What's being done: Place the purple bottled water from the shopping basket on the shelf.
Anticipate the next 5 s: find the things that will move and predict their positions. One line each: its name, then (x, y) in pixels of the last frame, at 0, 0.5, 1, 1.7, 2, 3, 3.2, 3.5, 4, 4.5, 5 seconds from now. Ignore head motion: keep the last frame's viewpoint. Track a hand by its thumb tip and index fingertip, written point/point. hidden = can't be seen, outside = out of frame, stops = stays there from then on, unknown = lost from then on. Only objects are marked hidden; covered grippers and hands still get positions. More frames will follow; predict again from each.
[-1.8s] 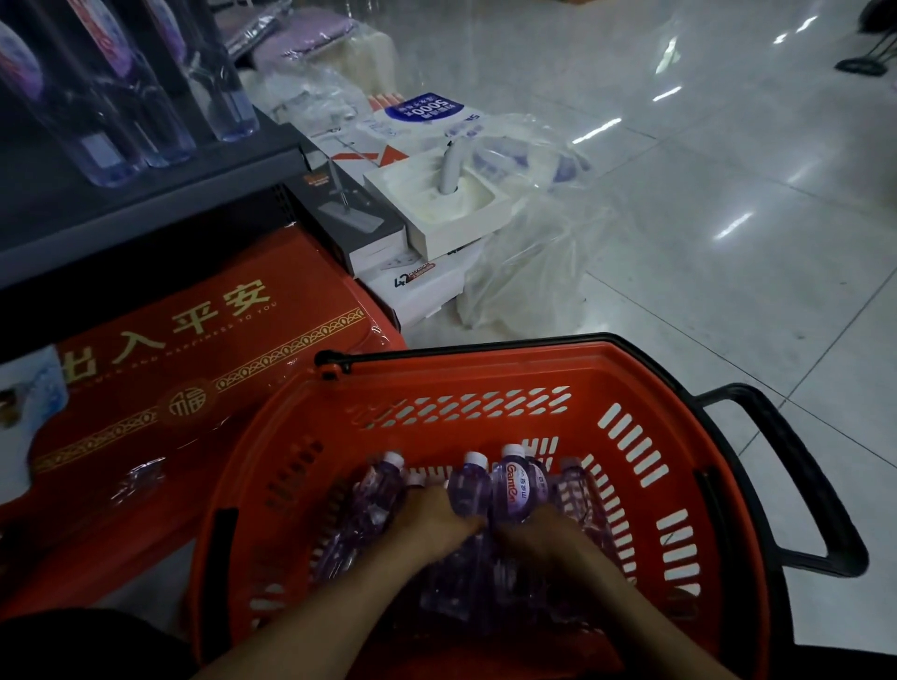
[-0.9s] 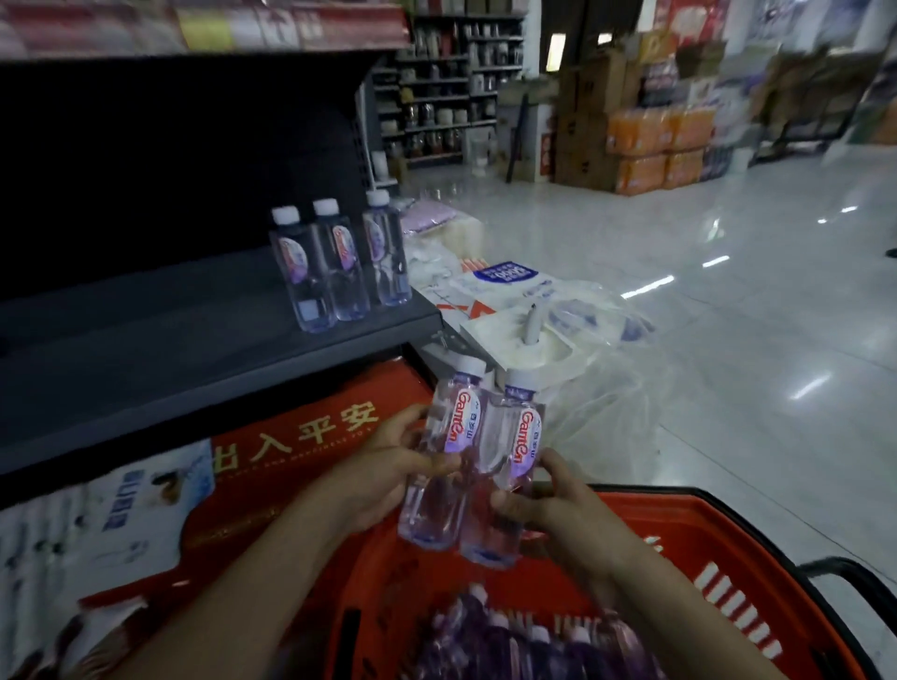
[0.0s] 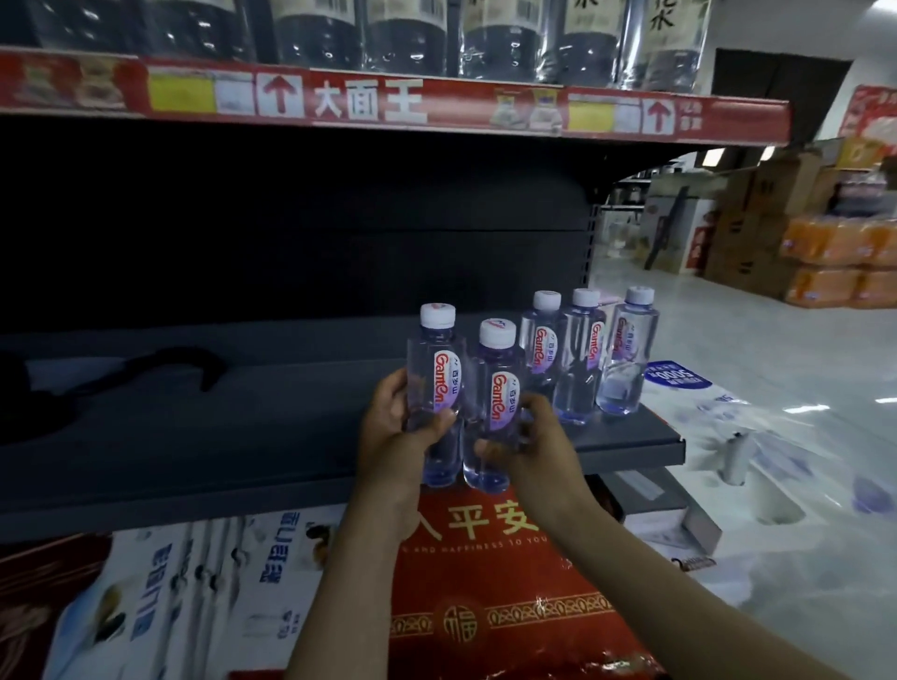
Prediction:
purple water bottle: (436, 397) (430, 380) (433, 372) (436, 364) stops
purple water bottle: (492, 407) (479, 379) (481, 372) (484, 364) stops
purple water bottle: hidden hidden hidden hidden hidden outside outside outside outside (787, 600) (437, 418)
purple water bottle: hidden hidden hidden hidden hidden outside outside outside outside (846, 666) (493, 450)
left hand: (450, 416)/(428, 368) (452, 393)/(416, 361) (451, 428)/(421, 387) (478, 450)/(432, 396) (602, 550)/(580, 472) outside outside outside outside (748, 641)/(779, 560) (438, 451)/(440, 393)
right hand: (488, 455)/(498, 414) (468, 412)/(484, 377) (479, 422)/(495, 393) (512, 452)/(510, 418) (685, 593)/(687, 531) outside outside outside outside outside/(801, 627) (475, 487)/(491, 443)

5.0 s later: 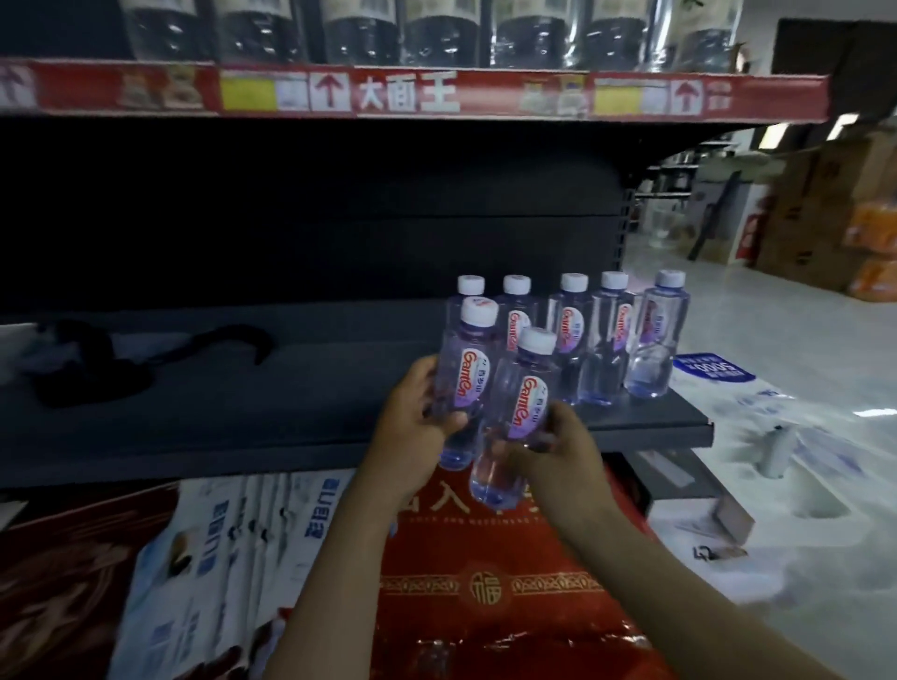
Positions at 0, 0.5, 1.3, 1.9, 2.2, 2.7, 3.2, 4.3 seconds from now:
purple water bottle: (464, 384) (361, 358) (364, 352) stops
purple water bottle: (516, 418) (409, 370) (413, 352) stops
left hand: (464, 416)/(467, 362) (375, 385)/(367, 343) (375, 405)/(353, 367) (380, 404)/(360, 356) (499, 490)/(470, 425) outside outside outside
right hand: (498, 451)/(514, 412) (401, 388)/(410, 359) (419, 408)/(423, 383) (435, 415)/(430, 389) (557, 523)/(563, 449) outside outside outside

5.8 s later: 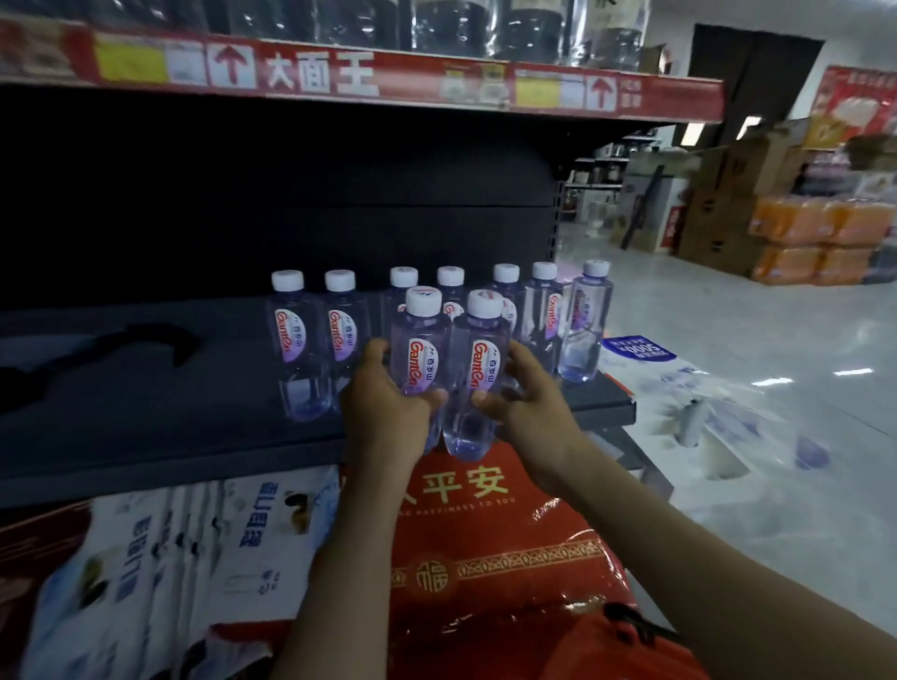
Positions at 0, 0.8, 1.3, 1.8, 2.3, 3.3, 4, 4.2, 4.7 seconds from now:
purple water bottle: (419, 370) (410, 353) (406, 345) stops
purple water bottle: (476, 376) (459, 355) (451, 346) stops
left hand: (446, 392)/(411, 350) (420, 398)/(390, 357) (414, 393)/(389, 361) (419, 398)/(386, 347) (647, 641)/(626, 552) outside outside outside outside
right hand: (476, 395)/(480, 340) (459, 392)/(471, 333) (452, 385)/(471, 358) (475, 397)/(488, 365) (705, 611)/(708, 561) outside outside outside outside

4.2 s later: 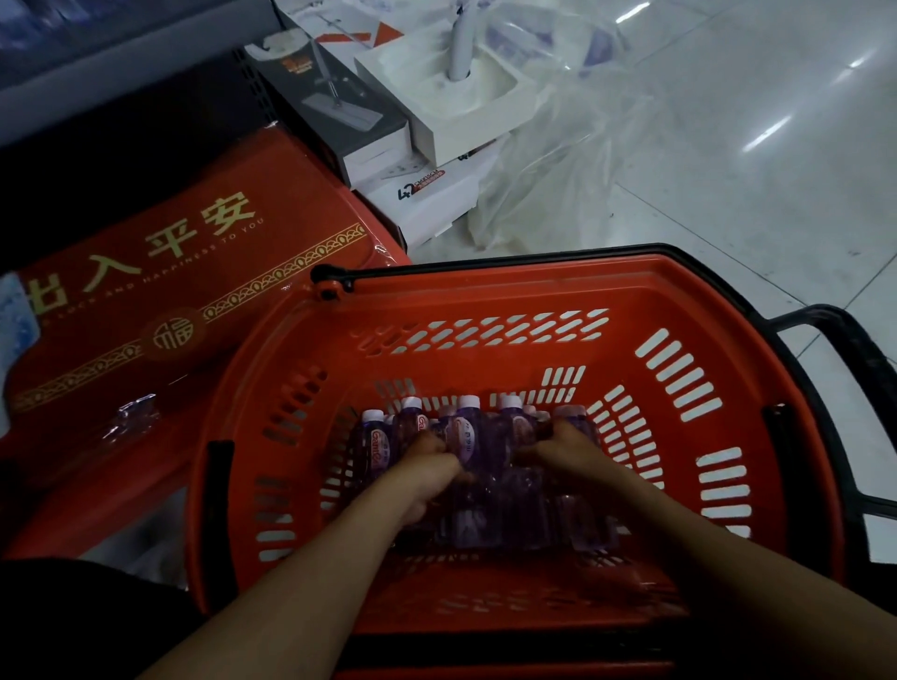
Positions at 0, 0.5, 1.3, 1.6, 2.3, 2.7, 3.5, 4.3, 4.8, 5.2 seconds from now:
purple water bottle: (468, 467) (473, 481) (286, 276) outside outside outside outside stops
purple water bottle: (519, 467) (517, 478) (367, 291) outside outside outside outside stops
left hand: (468, 479)/(468, 457) (483, 490)/(470, 456) (305, 332)/(298, 232) outside outside outside outside (243, 173)/(180, 56) (397, 463)/(388, 415) (483, 498)/(477, 495)
right hand: (516, 456)/(513, 442) (509, 482)/(510, 448) (387, 302)/(421, 214) (32, 103)/outside outside outside outside (277, 116)/(289, 31) (486, 418)/(502, 384) (538, 461)/(540, 453)

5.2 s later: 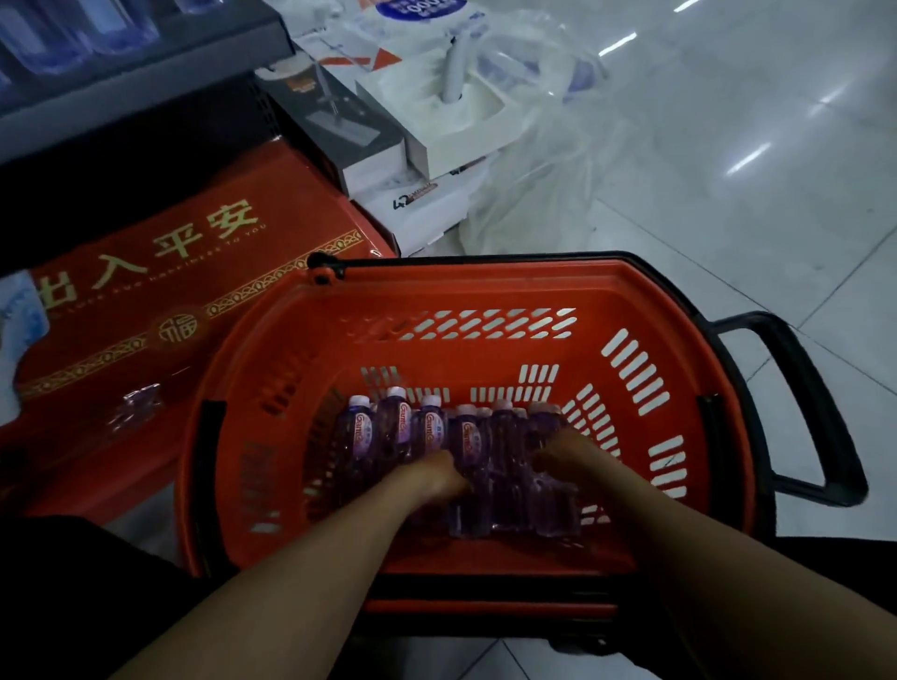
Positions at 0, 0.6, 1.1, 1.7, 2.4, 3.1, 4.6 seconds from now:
purple water bottle: (469, 470) (477, 461) (499, 461) (468, 389) outside outside outside
purple water bottle: (551, 470) (551, 454) (570, 458) (522, 389) (77, 115) outside outside
left hand: (468, 483)/(463, 483) (481, 477)/(467, 466) (528, 473)/(507, 438) (474, 416)/(469, 379) (89, 211)/(57, 94) outside outside
right hand: (521, 450)/(523, 444) (529, 459)/(541, 454) (546, 460)/(555, 455) (513, 405)/(512, 376) (159, 162)/(188, 143) outside outside

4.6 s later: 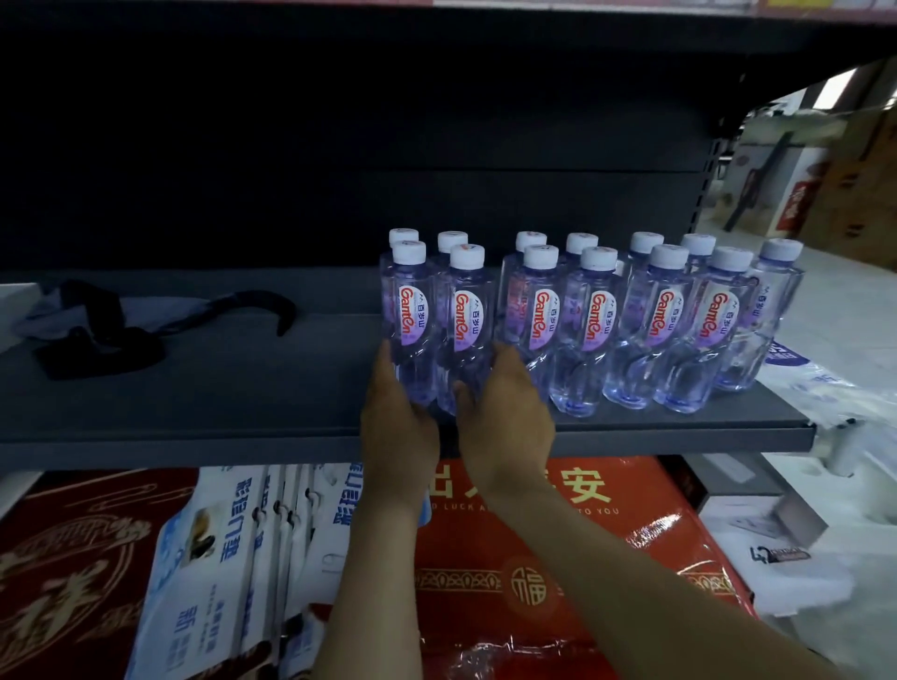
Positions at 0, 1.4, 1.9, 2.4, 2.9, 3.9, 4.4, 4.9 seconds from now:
purple water bottle: (412, 325) hidden hidden hidden hidden (404, 309) stops
purple water bottle: (465, 329) hidden hidden hidden hidden (462, 305) stops
purple water bottle: outside outside outside outside outside (580, 426) (424, 357) (428, 344)
purple water bottle: outside outside outside outside outside (667, 455) (489, 359) (490, 345)
left hand: (419, 398)/(407, 335) outside outside outside outside (581, 444)/(584, 384) (436, 381)/(428, 337) (445, 389)/(410, 342)
right hand: (462, 377)/(492, 343) outside outside outside outside (605, 481)/(670, 428) (462, 392)/(514, 336) (469, 395)/(520, 320)

